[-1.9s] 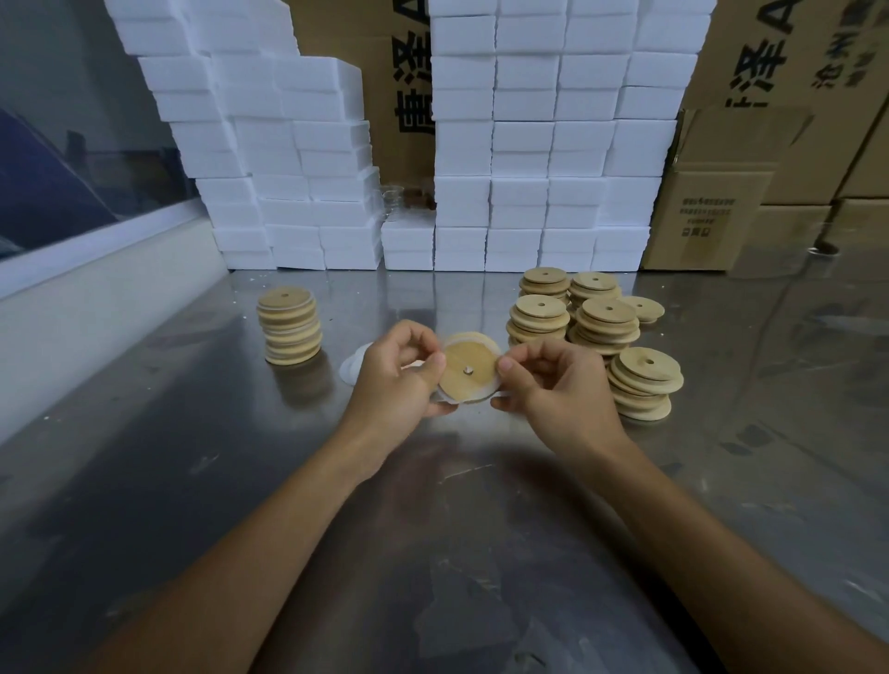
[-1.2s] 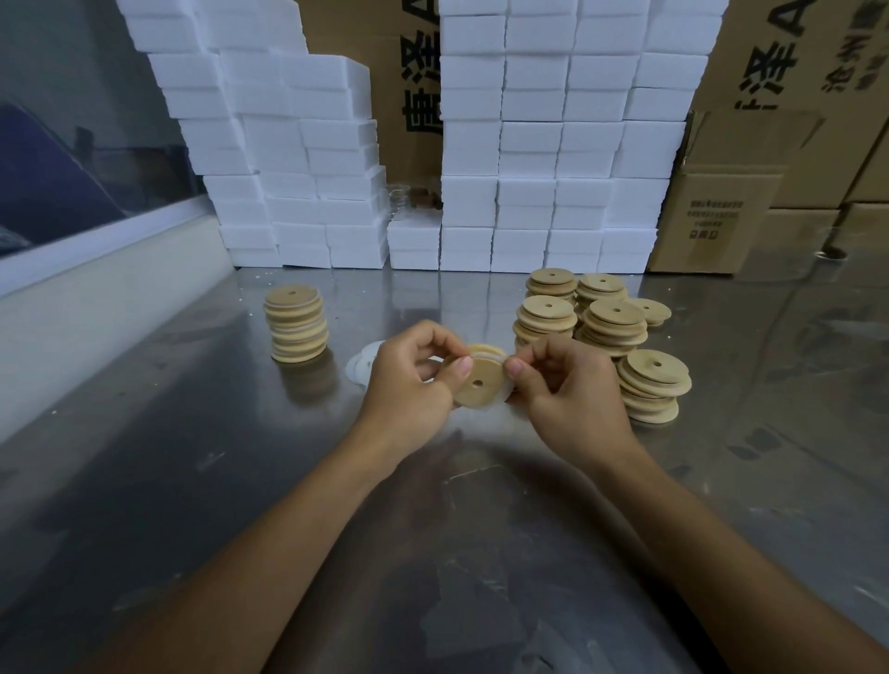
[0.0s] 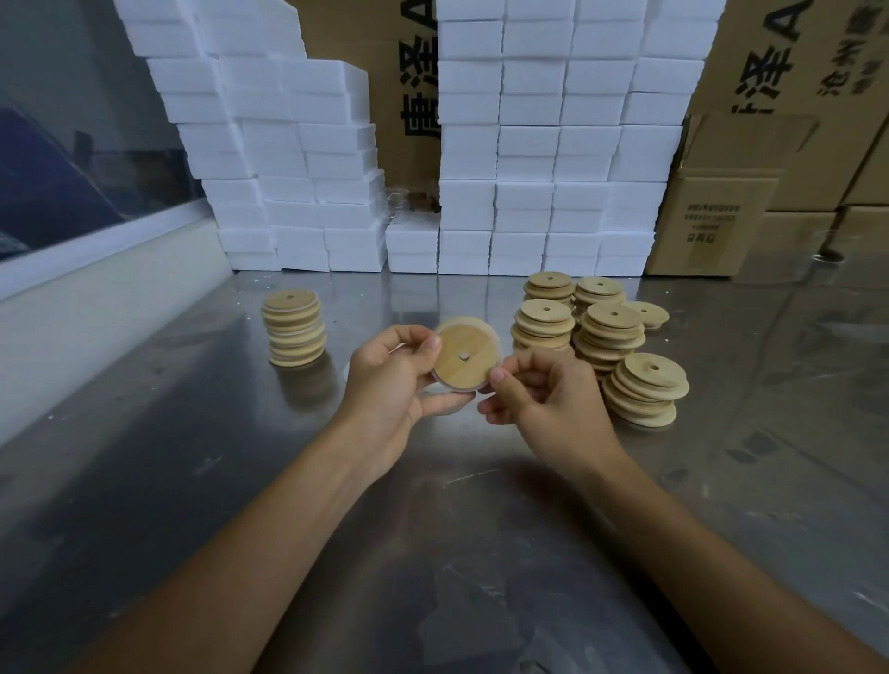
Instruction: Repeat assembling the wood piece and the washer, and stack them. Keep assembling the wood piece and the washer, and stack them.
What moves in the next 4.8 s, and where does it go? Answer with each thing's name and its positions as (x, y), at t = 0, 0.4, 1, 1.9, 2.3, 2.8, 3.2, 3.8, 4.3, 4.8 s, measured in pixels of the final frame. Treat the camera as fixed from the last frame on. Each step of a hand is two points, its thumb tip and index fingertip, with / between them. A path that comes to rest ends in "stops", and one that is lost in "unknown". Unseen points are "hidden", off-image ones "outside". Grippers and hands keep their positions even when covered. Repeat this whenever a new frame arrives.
round wooden lid: (464, 354) (481, 362) (478, 386) (304, 364) (286, 383) stops
round wooden lid: (653, 372) (653, 372) (653, 372) (653, 372) (653, 372) (653, 372) (617, 357) (567, 336) (532, 366) (509, 374)
translucent white ring washer: (464, 356) (481, 364) (478, 387) (304, 364) (286, 380) stops
translucent white ring washer: hidden hidden hidden hidden hidden hidden hidden hidden (435, 371) (479, 373)
left hand: (439, 342)/(437, 345) (454, 363)/(446, 363) (462, 370)/(464, 365) (272, 341)/(270, 353) (247, 369)/(255, 363) (432, 396)/(427, 383) (426, 391)/(424, 365) (415, 365)/(419, 373) (426, 352)/(429, 353) (459, 364)/(459, 371)
right hand: (493, 372)/(492, 378) (516, 351)/(517, 362) (503, 358)/(504, 371) (497, 360)/(494, 363) (515, 353)/(510, 355) (565, 364)/(573, 349) (616, 379)/(623, 359) (544, 332)/(555, 312) (536, 353)/(523, 338) (511, 338)/(494, 344)

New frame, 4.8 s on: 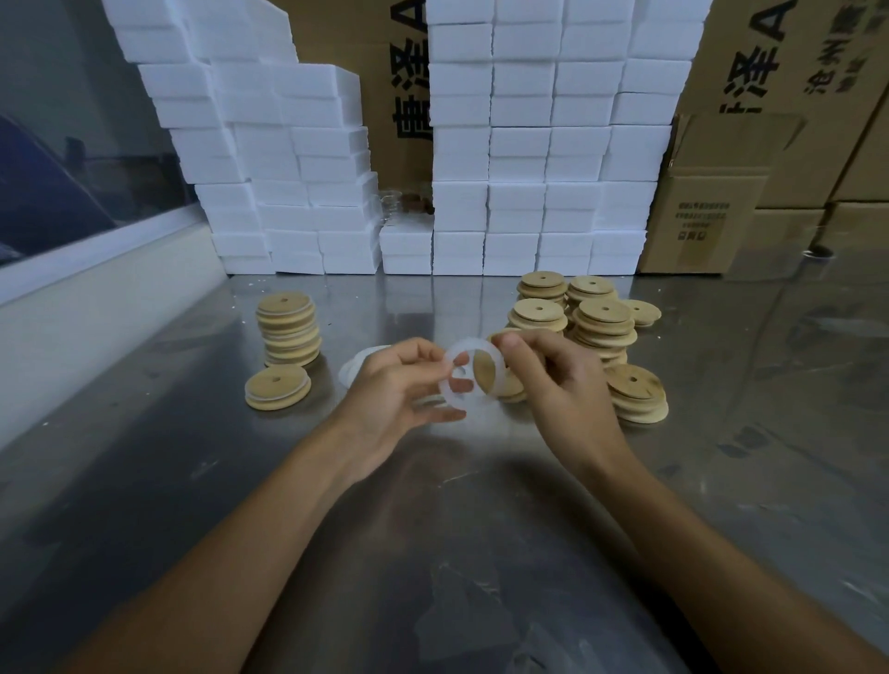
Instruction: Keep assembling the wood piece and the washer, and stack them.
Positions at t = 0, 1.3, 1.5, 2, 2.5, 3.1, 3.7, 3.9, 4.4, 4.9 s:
round wooden lid: (500, 372) (475, 385) (477, 384) (476, 388) (463, 368) (470, 373) (459, 376) (455, 369) (467, 397) (464, 400)
translucent white ring washer: (472, 372) (473, 386) (475, 388) (473, 390) (459, 374) (468, 376) (459, 382) (453, 375) (468, 399) (465, 402)
left hand: (453, 364)/(453, 371) (443, 374)/(447, 376) (446, 377)/(449, 377) (451, 379)/(448, 374) (441, 357)/(436, 361) (449, 361)/(449, 358) (442, 356)/(447, 352) (436, 356)/(434, 354) (476, 401)/(467, 388) (468, 401)/(463, 386)
right hand: (504, 338)/(487, 344) (485, 364)/(490, 369) (494, 365)/(494, 373) (489, 375)/(494, 378) (493, 365)/(492, 371) (497, 369)/(497, 367) (488, 371)/(489, 377) (482, 369)/(484, 373) (485, 374)/(484, 375) (486, 383)/(490, 387)

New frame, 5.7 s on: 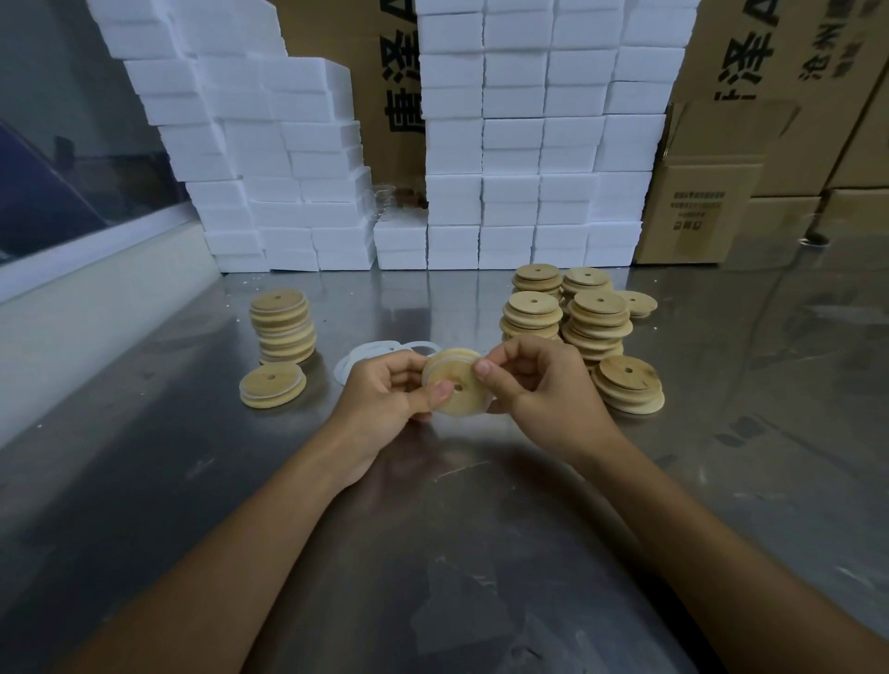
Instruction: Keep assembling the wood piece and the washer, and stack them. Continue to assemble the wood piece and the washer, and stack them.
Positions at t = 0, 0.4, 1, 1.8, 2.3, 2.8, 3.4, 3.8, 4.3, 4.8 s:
round wooden lid: (457, 382) (460, 376) (450, 391) (452, 367) (324, 347) (287, 370) (271, 370) (258, 370) stops
round wooden lid: (628, 375) (628, 375) (628, 375) (628, 375) hidden hidden (546, 365) (531, 359) (525, 362) (498, 367)
translucent white ring washer: (457, 385) (460, 378) (450, 393) (452, 369) (324, 347) (287, 368) (271, 368) (258, 368) stops
translucent white ring washer: hidden hidden hidden hidden hidden hidden hidden hidden (411, 379) (451, 370)
left hand: (454, 386)/(448, 374) (454, 380)/(452, 368) (470, 391)/(457, 380) (444, 360)/(433, 353) (298, 322)/(295, 332) (258, 344)/(249, 357) (305, 330)/(305, 330) (417, 386)/(413, 376) (410, 377)/(416, 379) (423, 343)/(438, 358)
right hand: (477, 366)/(481, 372) (490, 363)/(492, 374) (467, 369)/(475, 377) (488, 356)/(491, 362) (570, 356)/(574, 343) (577, 387)/(583, 359) (518, 371)/(541, 345) (494, 368)/(534, 322) (478, 373)/(527, 325) (511, 341)/(497, 338)

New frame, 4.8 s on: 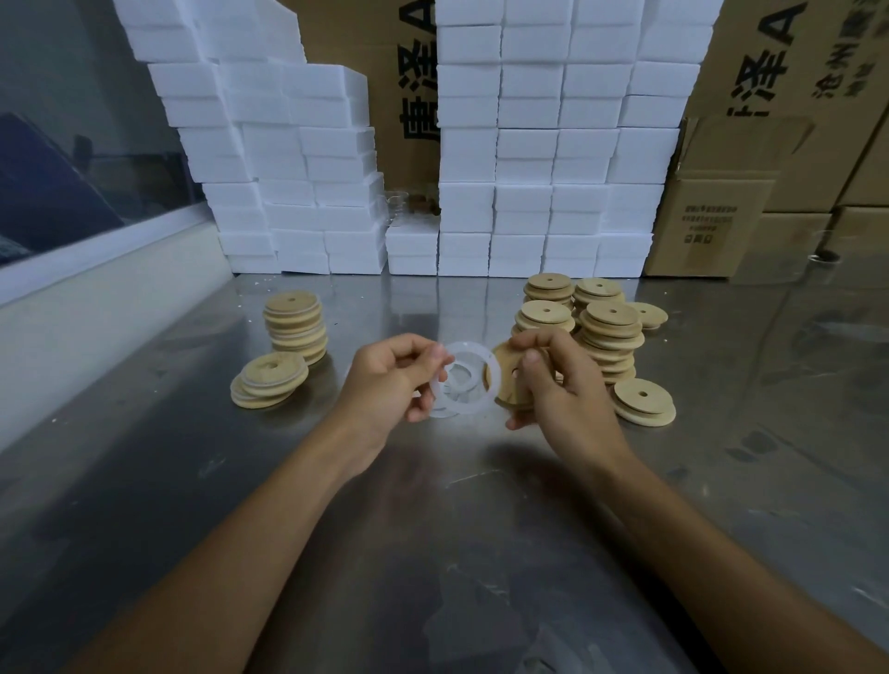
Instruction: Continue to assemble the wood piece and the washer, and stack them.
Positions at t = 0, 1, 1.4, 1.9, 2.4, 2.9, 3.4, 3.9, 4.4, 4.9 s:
round wooden lid: (514, 375) (486, 392) (482, 386) (479, 376) (478, 370) (479, 357) (485, 356) (473, 366) stops
translucent white ring washer: (465, 377) (485, 392) (481, 386) (479, 377) (478, 370) (478, 357) (485, 358) (474, 370) (475, 368) (475, 362)
left hand: (437, 349)/(452, 364) (477, 380)/(472, 376) (464, 370)/(462, 371) (458, 365)/(458, 367) (458, 360)/(456, 363) (458, 351)/(460, 359) (461, 355)/(461, 363) (468, 364)/(465, 354) (464, 359)/(456, 357) (461, 355)/(456, 357)
right hand: (525, 350)/(511, 346) (506, 360)/(504, 368) (504, 370)/(503, 374) (508, 372)/(508, 378) (508, 366)/(507, 369) (511, 358)/(507, 361) (515, 360)/(515, 365) (503, 355)/(506, 361) (507, 361)/(506, 364) (510, 358)/(505, 364)

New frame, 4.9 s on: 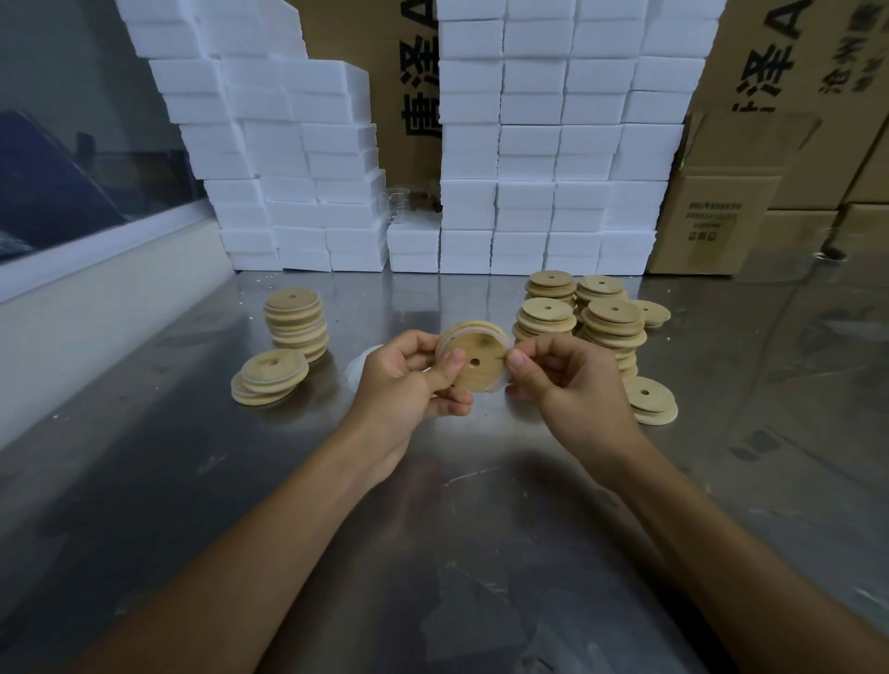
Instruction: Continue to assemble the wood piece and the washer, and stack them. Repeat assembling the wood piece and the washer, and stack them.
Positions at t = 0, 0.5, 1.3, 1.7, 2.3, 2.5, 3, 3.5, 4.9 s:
round wooden lid: (474, 357) (468, 383) (470, 363) (443, 350) (262, 355) (269, 356) (259, 357) stops
round wooden lid: (647, 400) (647, 400) (647, 400) (647, 400) (647, 400) (647, 400) hidden hidden (485, 404)
translucent white ring washer: (475, 360) (468, 388) (470, 365) (443, 350) (262, 355) (269, 356) (259, 356) stops
translucent white ring washer: hidden hidden hidden hidden hidden hidden hidden (420, 382) (481, 408)
left hand: (461, 353)/(456, 354) (475, 392)/(474, 370) (470, 365)/(454, 365) (430, 337)/(429, 349) (228, 348)/(229, 349) (234, 350)/(234, 350) (440, 398)/(428, 382) (410, 361)/(415, 375) (479, 374)/(479, 377)
right hand: (511, 355)/(505, 362) (502, 378)/(498, 378) (507, 366)/(506, 374) (510, 359)/(510, 367) (539, 340)/(538, 348) (561, 333)/(558, 341) (579, 392)/(600, 381) (546, 401)/(571, 377) (489, 369)/(481, 368)

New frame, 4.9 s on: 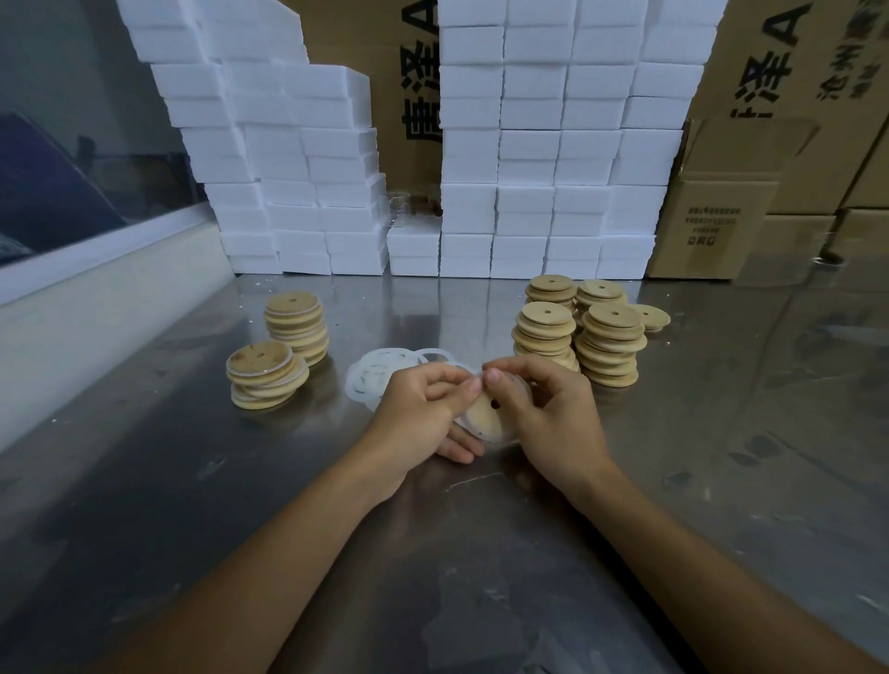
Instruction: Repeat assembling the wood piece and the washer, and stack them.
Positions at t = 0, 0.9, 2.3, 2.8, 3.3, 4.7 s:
round wooden lid: (488, 410) (471, 396) (465, 390) (463, 381) (471, 375) (473, 380)
translucent white ring washer: (482, 413) (470, 398) (464, 393) (461, 384) (468, 381) (474, 384)
left hand: (480, 378)/(479, 381) (455, 373)/(453, 371) (460, 367)/(463, 371) (450, 359)/(454, 369) (454, 354)/(450, 367) (467, 361)/(461, 360)
right hand: (490, 374)/(482, 373) (487, 381)/(489, 383) (482, 379)/(485, 379) (485, 380)/(487, 378) (494, 371)/(497, 372) (501, 366)/(503, 374)

